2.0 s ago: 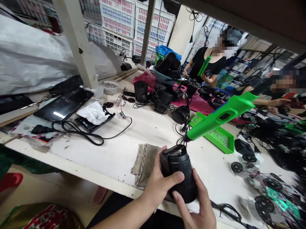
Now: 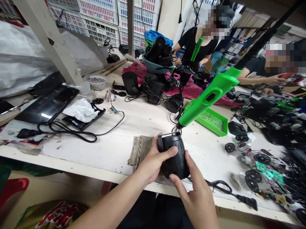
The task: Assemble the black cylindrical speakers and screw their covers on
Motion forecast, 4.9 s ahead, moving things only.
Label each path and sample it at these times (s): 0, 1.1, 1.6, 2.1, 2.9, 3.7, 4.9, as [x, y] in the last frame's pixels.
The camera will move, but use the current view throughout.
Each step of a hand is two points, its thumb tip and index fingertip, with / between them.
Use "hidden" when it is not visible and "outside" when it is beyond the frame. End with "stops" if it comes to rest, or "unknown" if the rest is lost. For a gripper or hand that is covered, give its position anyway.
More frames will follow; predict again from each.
black curved speaker cover: [175, 157] [179, 162] [178, 161] [176, 161] [174, 161] [173, 157] [173, 152]
left hand: [177, 146]/[164, 134] [181, 160]/[171, 137] [178, 155]/[169, 136] [178, 156]/[168, 137] [181, 152]/[164, 137] [180, 145]/[167, 137] [184, 155]/[167, 141]

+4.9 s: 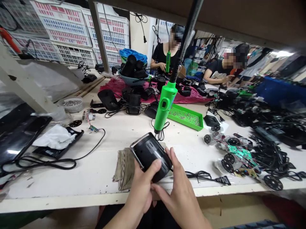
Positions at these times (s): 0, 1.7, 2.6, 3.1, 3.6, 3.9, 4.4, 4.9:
black cylindrical speaker body with power cord: [150, 159] [154, 166] [155, 163] [167, 175] [165, 170] [167, 171] [170, 167] [149, 157]
black curved speaker cover: [152, 156] [156, 164] [156, 161] [171, 180] [167, 174] [171, 176] [170, 171] [149, 152]
right hand: [161, 178]/[172, 152] [171, 176]/[167, 161] [174, 179]/[169, 158] [187, 161]/[169, 150] [184, 149]/[165, 148] [184, 144]/[167, 147] [190, 142]/[172, 141] [166, 169]/[165, 167]

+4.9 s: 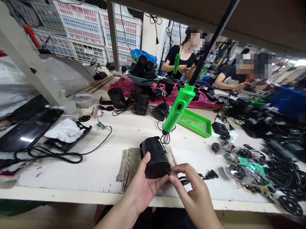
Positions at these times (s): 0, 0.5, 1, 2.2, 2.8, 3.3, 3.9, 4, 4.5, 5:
black cylindrical speaker body with power cord: [154, 160] [154, 159] [150, 162] [153, 164] [152, 170] [156, 165] [155, 162] [154, 161] [151, 164] [156, 165]
black curved speaker cover: [154, 155] [154, 154] [151, 160] [156, 160] [155, 169] [158, 164] [158, 161] [157, 160] [154, 162] [161, 163]
left hand: [151, 153]/[164, 160] [153, 156]/[161, 160] [155, 172]/[155, 156] [135, 149]/[157, 151] [135, 151]/[155, 154] [161, 164]/[156, 151] [159, 164]/[153, 147] [153, 158]/[149, 147] [135, 151]/[155, 152] [139, 150]/[151, 148]
right hand: [173, 176]/[171, 173] [173, 174]/[170, 180] [166, 178]/[164, 156] [175, 169]/[174, 152] [164, 174]/[160, 163] [169, 170]/[165, 160] [165, 171]/[164, 157] [163, 171]/[168, 153] [161, 175]/[163, 156] [162, 177]/[167, 158]

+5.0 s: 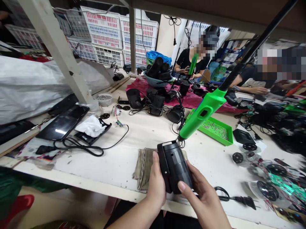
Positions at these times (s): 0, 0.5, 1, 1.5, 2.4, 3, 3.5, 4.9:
black cylindrical speaker body with power cord: [172, 169] [171, 169] [169, 167] [165, 165] [167, 163] [171, 163] [172, 162] [175, 162]
black curved speaker cover: [176, 167] [175, 167] [205, 164] [206, 160] stops
left hand: [156, 152]/[167, 151] [156, 153]/[172, 154] [156, 153]/[172, 156] [154, 151]/[169, 154] [155, 149]/[171, 153] [160, 164]/[163, 152] [172, 182]/[185, 181] [163, 170]/[167, 157]
right hand: [179, 182]/[183, 162] [178, 181]/[186, 162] [209, 181]/[212, 162] [209, 169]/[217, 161] [183, 183]/[175, 177] [186, 183]/[181, 173] [192, 191]/[184, 184] [188, 193]/[184, 179]

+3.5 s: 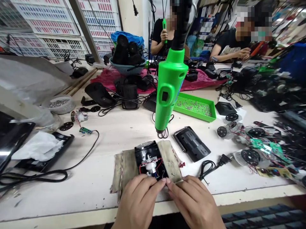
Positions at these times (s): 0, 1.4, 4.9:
left hand: [152, 188]/[166, 181] [141, 176]/[144, 159] unknown
right hand: [176, 190]/[167, 184] [173, 192]/[166, 179] [192, 157]/[196, 136]

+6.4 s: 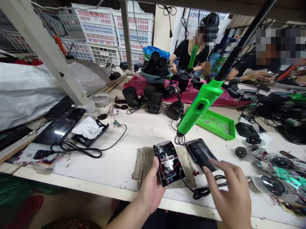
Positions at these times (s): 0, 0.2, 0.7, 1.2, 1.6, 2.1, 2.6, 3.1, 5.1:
left hand: [157, 155]/[172, 155] [159, 157]/[172, 155] [159, 157]/[164, 151] [160, 155]/[164, 152] [163, 158]/[164, 151] [162, 156]/[167, 154] [165, 156]/[166, 152] [163, 154]/[166, 159] unknown
right hand: [203, 171]/[206, 161] [173, 180]/[172, 176] [168, 174]/[165, 173] [178, 167]/[176, 165] [179, 172]/[173, 165] [177, 177]/[174, 175] [176, 176]/[170, 178] [175, 173]/[171, 176] [176, 179]/[173, 181]

